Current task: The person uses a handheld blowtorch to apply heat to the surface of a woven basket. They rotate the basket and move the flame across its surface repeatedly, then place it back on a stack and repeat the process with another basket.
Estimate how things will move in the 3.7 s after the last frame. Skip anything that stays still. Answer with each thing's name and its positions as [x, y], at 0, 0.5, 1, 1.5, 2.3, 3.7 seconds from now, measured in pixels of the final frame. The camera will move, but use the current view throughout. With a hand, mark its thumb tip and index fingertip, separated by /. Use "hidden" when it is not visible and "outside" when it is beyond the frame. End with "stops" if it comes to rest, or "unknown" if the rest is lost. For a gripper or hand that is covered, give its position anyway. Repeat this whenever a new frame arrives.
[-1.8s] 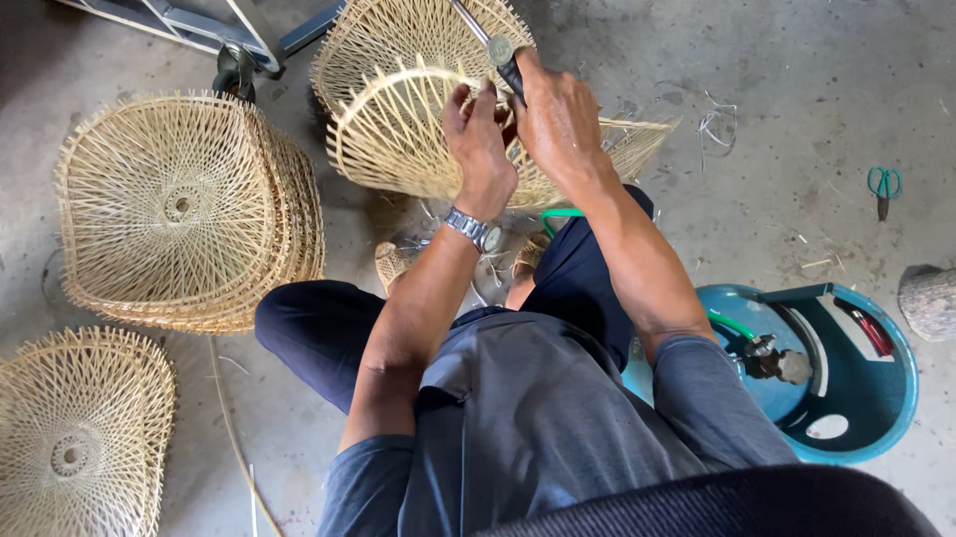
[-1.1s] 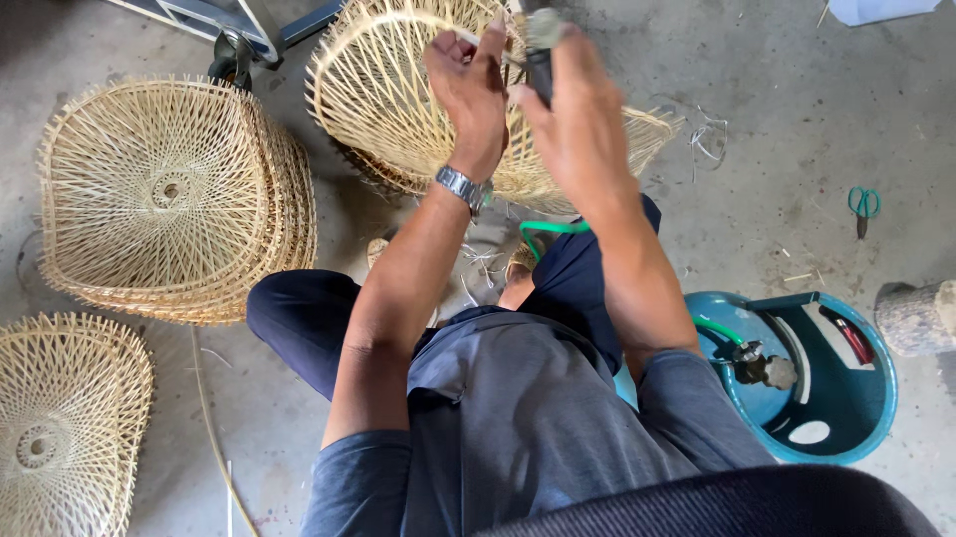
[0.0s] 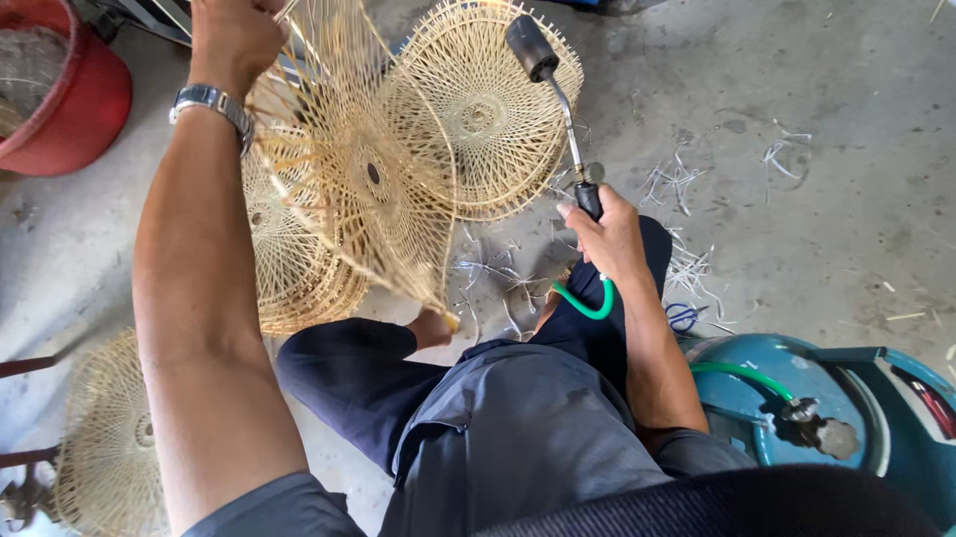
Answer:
woven bamboo basket: [370, 172] [353, 159] [339, 162] [342, 153] [334, 106] [255, 102]
blowtorch with green hose: [575, 149] [503, 117] [465, 94] [455, 102] [502, 100] [493, 187]
left hand: [266, 26]/[271, 22] [221, 28]/[224, 14] [151, 61]/[148, 39] [79, 53]/[79, 34] outside [2, 97]/[5, 78]
right hand: [562, 207]/[581, 216] [505, 176]/[511, 187] [484, 154]/[482, 156] [472, 169]/[478, 175] [516, 163]/[527, 176] [516, 225]/[527, 235]

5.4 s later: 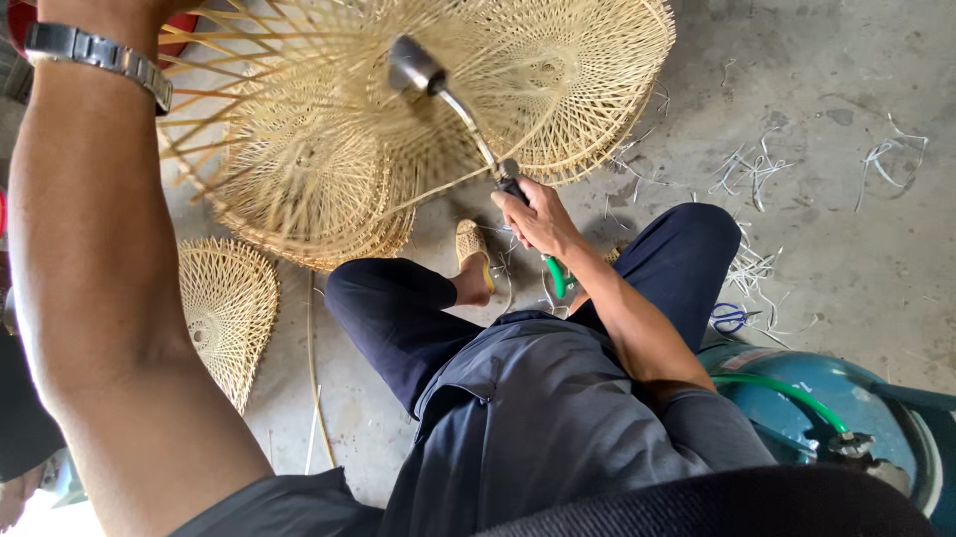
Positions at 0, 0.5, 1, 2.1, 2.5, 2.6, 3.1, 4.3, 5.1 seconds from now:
woven bamboo basket: hidden hidden [459, 18] [345, 15] outside outside outside [299, 10] [298, 25]
blowtorch with green hose: [481, 143] [477, 137] [482, 133] [477, 153] [527, 98] [518, 116] [531, 102] [589, 179] [563, 159]
right hand: [497, 200]/[496, 189] [497, 208]/[503, 215] [503, 205]/[507, 209] [518, 218]/[531, 210] [535, 177]/[544, 184] [531, 187]/[536, 195] [535, 172]/[531, 181] [590, 236]/[599, 253] [565, 222]/[575, 231]

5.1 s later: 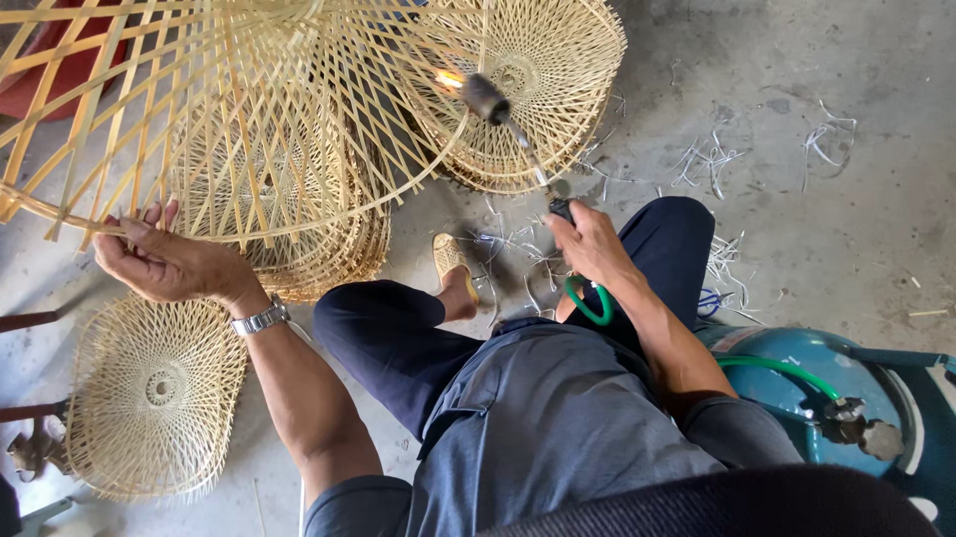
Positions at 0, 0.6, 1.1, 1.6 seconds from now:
woven bamboo basket: [261, 52] [269, 26] [279, 22] [281, 22]
blowtorch with green hose: [533, 161] [551, 92] [576, 42] [560, 27]
left hand: [123, 232]/[106, 221] [132, 240]/[120, 228] [147, 243]/[132, 233] [152, 244]/[135, 236]
right hand: [543, 221]/[553, 229] [552, 153]/[560, 168] [568, 99]/[575, 118] [560, 77]/[572, 94]

